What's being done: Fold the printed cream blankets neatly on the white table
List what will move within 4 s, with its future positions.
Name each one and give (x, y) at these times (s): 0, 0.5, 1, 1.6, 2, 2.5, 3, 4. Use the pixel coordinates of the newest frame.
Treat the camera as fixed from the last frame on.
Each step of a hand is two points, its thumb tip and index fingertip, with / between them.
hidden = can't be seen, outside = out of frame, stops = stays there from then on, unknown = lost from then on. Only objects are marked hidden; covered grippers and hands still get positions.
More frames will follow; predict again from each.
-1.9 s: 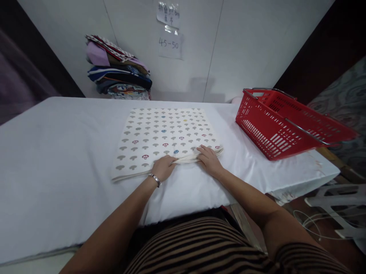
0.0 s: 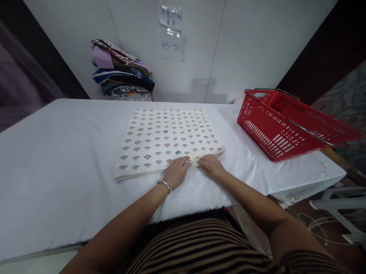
left hand: (185, 168)/(190, 166) (192, 167)/(192, 166) (191, 165)/(192, 167) (195, 166)/(197, 163) stops
right hand: (200, 165)/(197, 164) (201, 166)/(198, 165) (200, 166)/(198, 166) (199, 166)/(197, 165) (212, 161)/(209, 160) (225, 159)/(219, 156) (227, 150)/(226, 152) (226, 149)/(229, 151)

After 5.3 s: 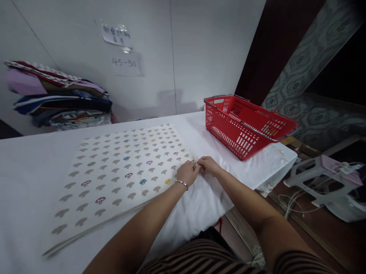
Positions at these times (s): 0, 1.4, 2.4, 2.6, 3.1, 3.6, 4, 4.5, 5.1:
left hand: (198, 166)/(196, 168) (193, 165)/(195, 166) (190, 164)/(192, 161) (195, 167)/(197, 162) (195, 167)/(197, 159) (194, 167)/(195, 160) (193, 167)/(195, 161) stops

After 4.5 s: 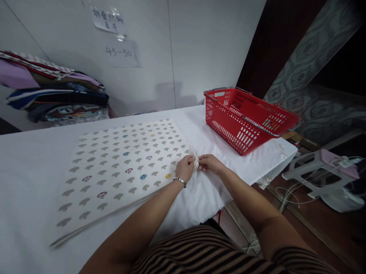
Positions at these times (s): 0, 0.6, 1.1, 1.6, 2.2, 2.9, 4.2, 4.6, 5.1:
cream mushroom-print blanket: (129, 161) (128, 161) (129, 161) (129, 162) (140, 162) (137, 164) (132, 166) stops
left hand: (192, 162)/(194, 157) (193, 163)/(195, 158) (195, 164)/(196, 160) (195, 175)/(199, 162) (99, 229)/(98, 213) (64, 250)/(55, 236) (51, 264)/(62, 239) (92, 232)/(100, 226) (91, 228)/(98, 226)
right hand: (199, 163)/(196, 162) (198, 162)/(196, 162) (198, 163)/(197, 163) (197, 164)/(197, 165) (199, 166)/(199, 166) (197, 167)/(199, 165) (196, 168)/(198, 157) (144, 207)/(141, 204) (137, 203)/(135, 206)

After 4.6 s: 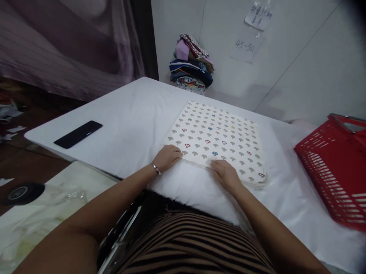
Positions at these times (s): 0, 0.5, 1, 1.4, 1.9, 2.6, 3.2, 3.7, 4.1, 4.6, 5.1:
left hand: (181, 158)/(183, 158) (182, 155)/(182, 157) (184, 158)/(187, 160) (189, 160)/(190, 161) (188, 159)/(189, 162) (189, 159)/(188, 161) (175, 156)/(177, 155) (176, 155)/(179, 155) (183, 156)/(183, 156) stops
right hand: (213, 170)/(210, 166) (207, 163)/(203, 164) (206, 164)/(202, 162) (205, 164)/(201, 162) (203, 166)/(198, 163) (196, 162)/(194, 162) (196, 163)/(194, 160) (192, 159)/(189, 159) (192, 159)/(189, 158) (192, 159)/(189, 158) (189, 162)/(187, 158)

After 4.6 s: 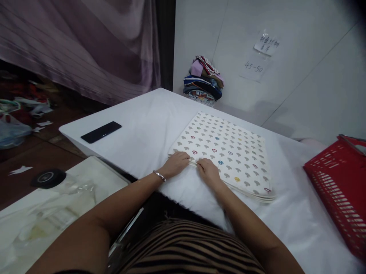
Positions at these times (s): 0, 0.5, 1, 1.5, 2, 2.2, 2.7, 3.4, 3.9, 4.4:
left hand: (188, 163)/(189, 163) (188, 162)/(189, 162) (181, 159)/(185, 159) (180, 158)/(184, 157) (170, 156)/(167, 153) (171, 157)/(166, 157) (171, 153)/(168, 155) (167, 153)/(166, 150) stops
right hand: (199, 165)/(196, 164) (196, 167)/(193, 164) (194, 166)/(193, 165) (191, 163)/(191, 163) (185, 159)/(184, 159) (181, 158)/(181, 158) (178, 155)/(177, 155) (176, 158)/(171, 153) (174, 158)/(171, 154) (177, 161)/(174, 158)

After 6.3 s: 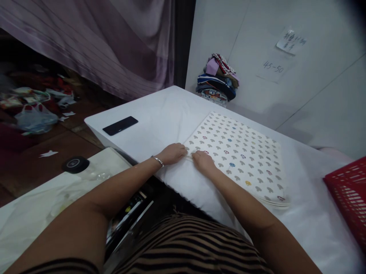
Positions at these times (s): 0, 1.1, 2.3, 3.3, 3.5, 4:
left hand: (184, 155)/(185, 157) (184, 156)/(184, 157) (186, 157)/(184, 158) (180, 154)/(184, 155) (178, 154)/(184, 155) (177, 154)/(180, 153)

